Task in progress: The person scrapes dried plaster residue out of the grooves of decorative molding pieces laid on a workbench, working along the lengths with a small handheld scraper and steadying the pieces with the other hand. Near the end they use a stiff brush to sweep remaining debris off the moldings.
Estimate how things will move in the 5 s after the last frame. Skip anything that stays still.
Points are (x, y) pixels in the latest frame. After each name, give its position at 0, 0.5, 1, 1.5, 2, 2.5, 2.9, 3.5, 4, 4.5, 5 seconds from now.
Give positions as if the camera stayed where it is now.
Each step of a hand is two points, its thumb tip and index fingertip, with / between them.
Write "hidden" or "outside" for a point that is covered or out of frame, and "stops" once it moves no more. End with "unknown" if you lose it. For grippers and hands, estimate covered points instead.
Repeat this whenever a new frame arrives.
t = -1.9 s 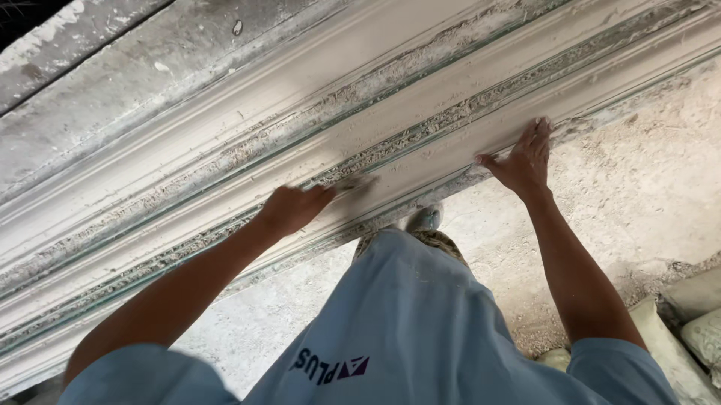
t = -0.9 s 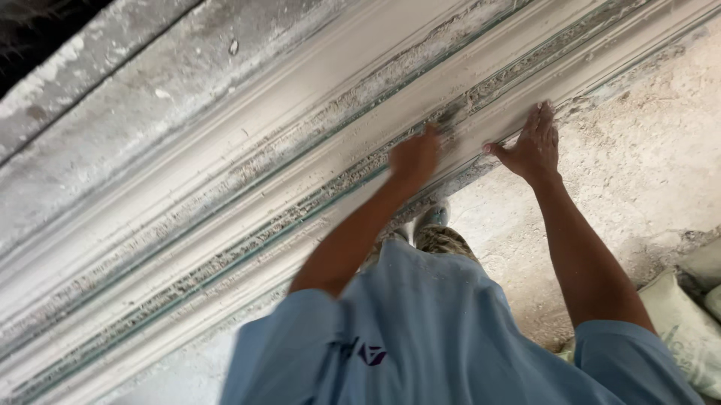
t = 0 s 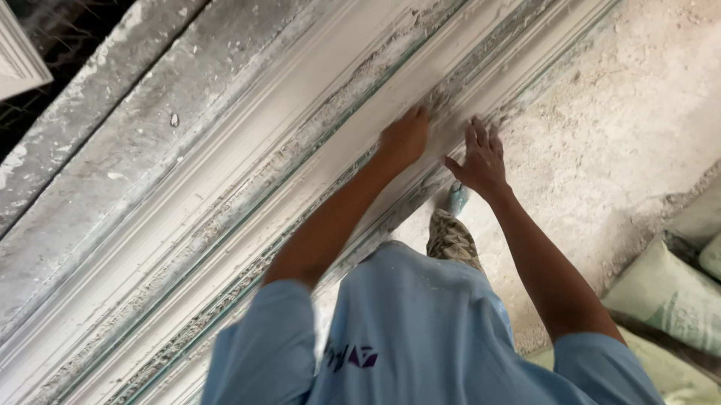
small metal scraper with purple handle: (431, 107) (352, 197) (354, 193) (481, 83) (476, 88) (500, 64) (375, 162) (443, 97) (449, 85) (385, 151) (485, 53)
left hand: (428, 120)/(428, 108) (348, 215)/(345, 201) (349, 207)/(348, 195) (469, 99)/(471, 92) (459, 104)/(461, 93) (482, 80)/(478, 85) (374, 171)/(370, 164) (445, 110)/(436, 99) (455, 92)/(446, 109) (386, 158)/(383, 158) (481, 70)/(483, 42)
right hand: (438, 160)/(470, 116) (499, 96)/(546, 43) (496, 96)/(543, 46) (510, 95)/(550, 43) (511, 98)/(550, 51) (510, 94)/(550, 45) (543, 62)/(540, 60) (561, 87)/(557, 86) (584, 44)/(581, 42) outside/(578, 2) outside/(596, 4)

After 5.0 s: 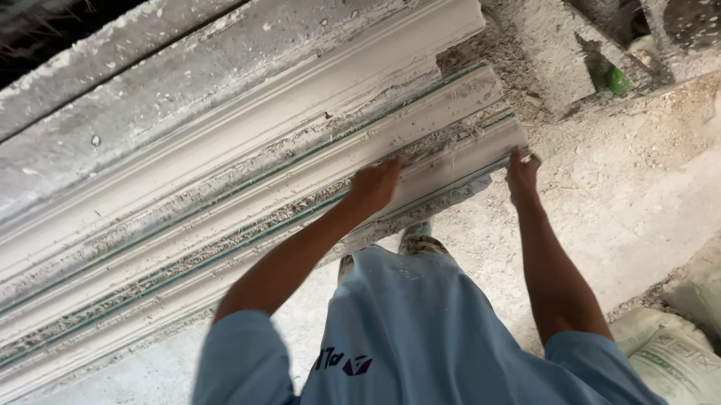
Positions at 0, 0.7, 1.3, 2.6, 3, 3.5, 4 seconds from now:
small metal scraper with purple handle: (406, 161) (403, 171) (388, 177) (502, 127) (463, 150) (356, 189) (496, 121)
left hand: (398, 174)/(407, 151) (391, 179)/(397, 166) (376, 188)/(373, 179) (490, 130)/(490, 124) (453, 158)/(455, 148) (355, 196)/(347, 183) (493, 124)/(487, 114)
right hand: (519, 133)/(525, 143) (523, 149)/(502, 150) (523, 149)/(508, 148) (526, 151)/(509, 153) (522, 151)/(503, 156) (517, 155)/(501, 155) (527, 142)/(506, 147)

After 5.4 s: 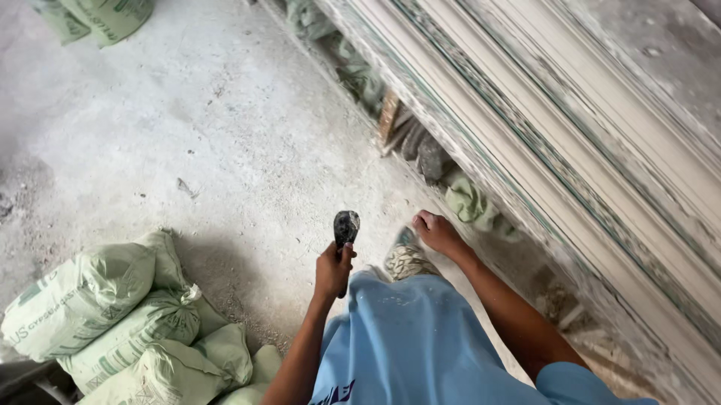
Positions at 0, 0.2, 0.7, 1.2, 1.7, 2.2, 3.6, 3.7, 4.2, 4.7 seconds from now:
small metal scraper with purple handle: (345, 239) (334, 227) (266, 106) outside outside outside outside outside outside outside
left hand: (349, 243)/(350, 249) (338, 231)/(341, 237) (265, 104)/(279, 109) outside outside outside outside outside outside outside
right hand: (411, 218)/(414, 220) (385, 196)/(388, 195) (314, 94)/(313, 97) (288, 9)/outside outside outside outside outside/(292, 3) (318, 42)/(320, 49) (313, 41)/(310, 56)

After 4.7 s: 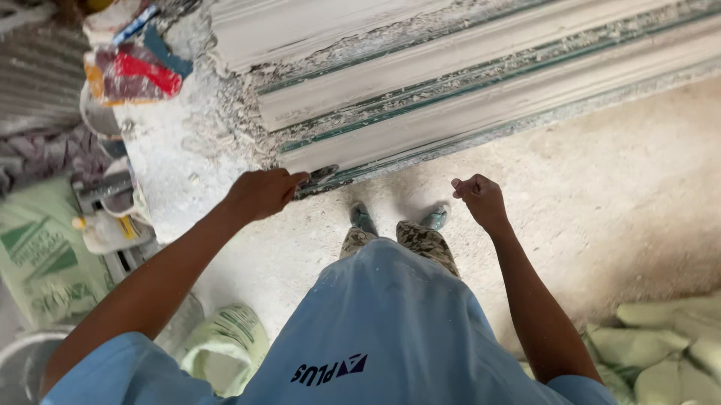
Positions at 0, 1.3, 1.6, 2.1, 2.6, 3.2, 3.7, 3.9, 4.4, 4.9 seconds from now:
small metal scraper with purple handle: (311, 179) (404, 155) (386, 160) (396, 157) (405, 150) (463, 130) (487, 115) (482, 128) (510, 117) (508, 124)
left hand: (301, 190)/(312, 176) (378, 168)/(397, 154) (362, 177)/(384, 157) (382, 168)/(398, 154) (393, 162)/(411, 147) (437, 140)/(450, 125) (467, 127)/(475, 115) (460, 140)/(472, 123) (485, 127)/(496, 116) (491, 132)/(499, 124)
right hand: (455, 181)/(458, 190) (470, 142)/(538, 118) (467, 142)/(532, 118) (483, 144)/(533, 118) (532, 147)/(539, 139) (552, 120)/(601, 92) (560, 121)/(607, 93) (562, 125)/(605, 98) (571, 127)/(612, 101) (577, 128)/(619, 99)

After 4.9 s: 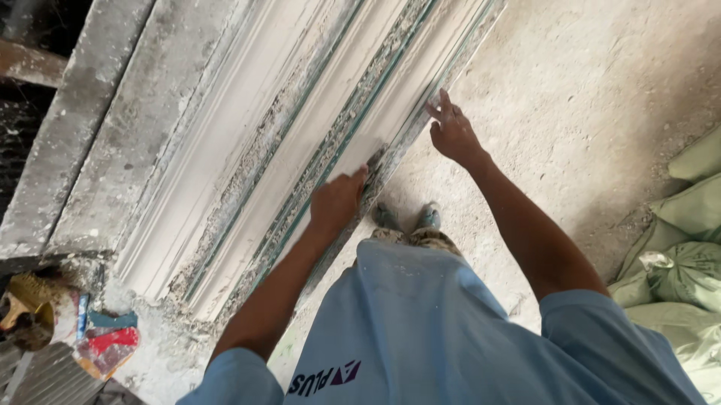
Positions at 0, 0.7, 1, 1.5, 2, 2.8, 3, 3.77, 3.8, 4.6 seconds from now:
small metal scraper with purple handle: (371, 164) (378, 161) (378, 156) (365, 169) (376, 157) (393, 131) (395, 124) (383, 154) (390, 146) (460, 10)
left hand: (362, 183)/(365, 169) (365, 184)/(365, 167) (369, 175)/(367, 156) (360, 188)/(360, 166) (362, 185)/(359, 164) (378, 167)/(381, 137) (386, 153)/(389, 128) (384, 167)/(384, 142) (390, 162)/(389, 137) (452, 10)/(441, 42)
right hand: (430, 120)/(439, 77) (430, 121)/(433, 84) (431, 120)/(440, 75) (448, 83)/(462, 45) (434, 82)/(460, 42) (437, 75)/(449, 56) (449, 65)/(451, 49) (463, 65)/(464, 55) (465, 64)/(466, 54) (486, 38)/(496, 30)

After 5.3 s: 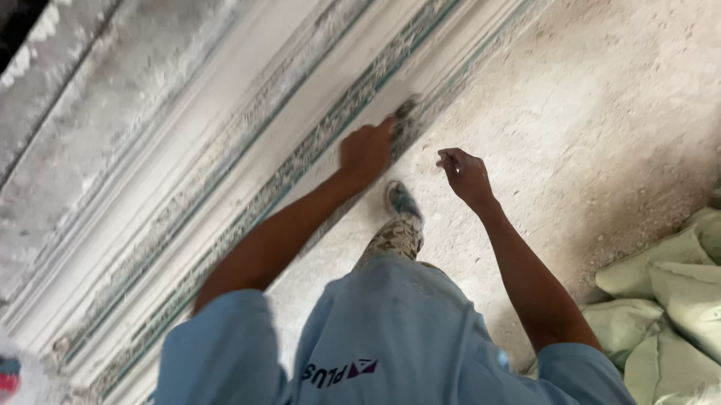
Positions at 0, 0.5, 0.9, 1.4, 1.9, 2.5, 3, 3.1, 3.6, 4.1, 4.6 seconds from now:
small metal scraper with purple handle: (400, 116) (348, 203) (462, 82) (438, 107) (411, 108) (448, 61) (502, 14) (474, 48) (498, 26) outside outside
left hand: (386, 129)/(383, 128) (316, 240)/(330, 209) (434, 107)/(437, 88) (434, 124)/(441, 105) (398, 130)/(396, 111) (434, 80)/(435, 65) (473, 51)/(485, 26) (457, 73)/(465, 51) (492, 46)/(500, 23) (513, 18)/outside (529, 10)/outside
right hand: (439, 152)/(439, 149) (484, 67)/(493, 63) (494, 66)/(501, 65) (504, 45)/(511, 42) (509, 47)/(515, 44) (539, 8)/(543, 6) (554, 13)/(557, 12) (554, 14)/(558, 13) (559, 19)/(563, 16) (557, 16)/(561, 13) outside

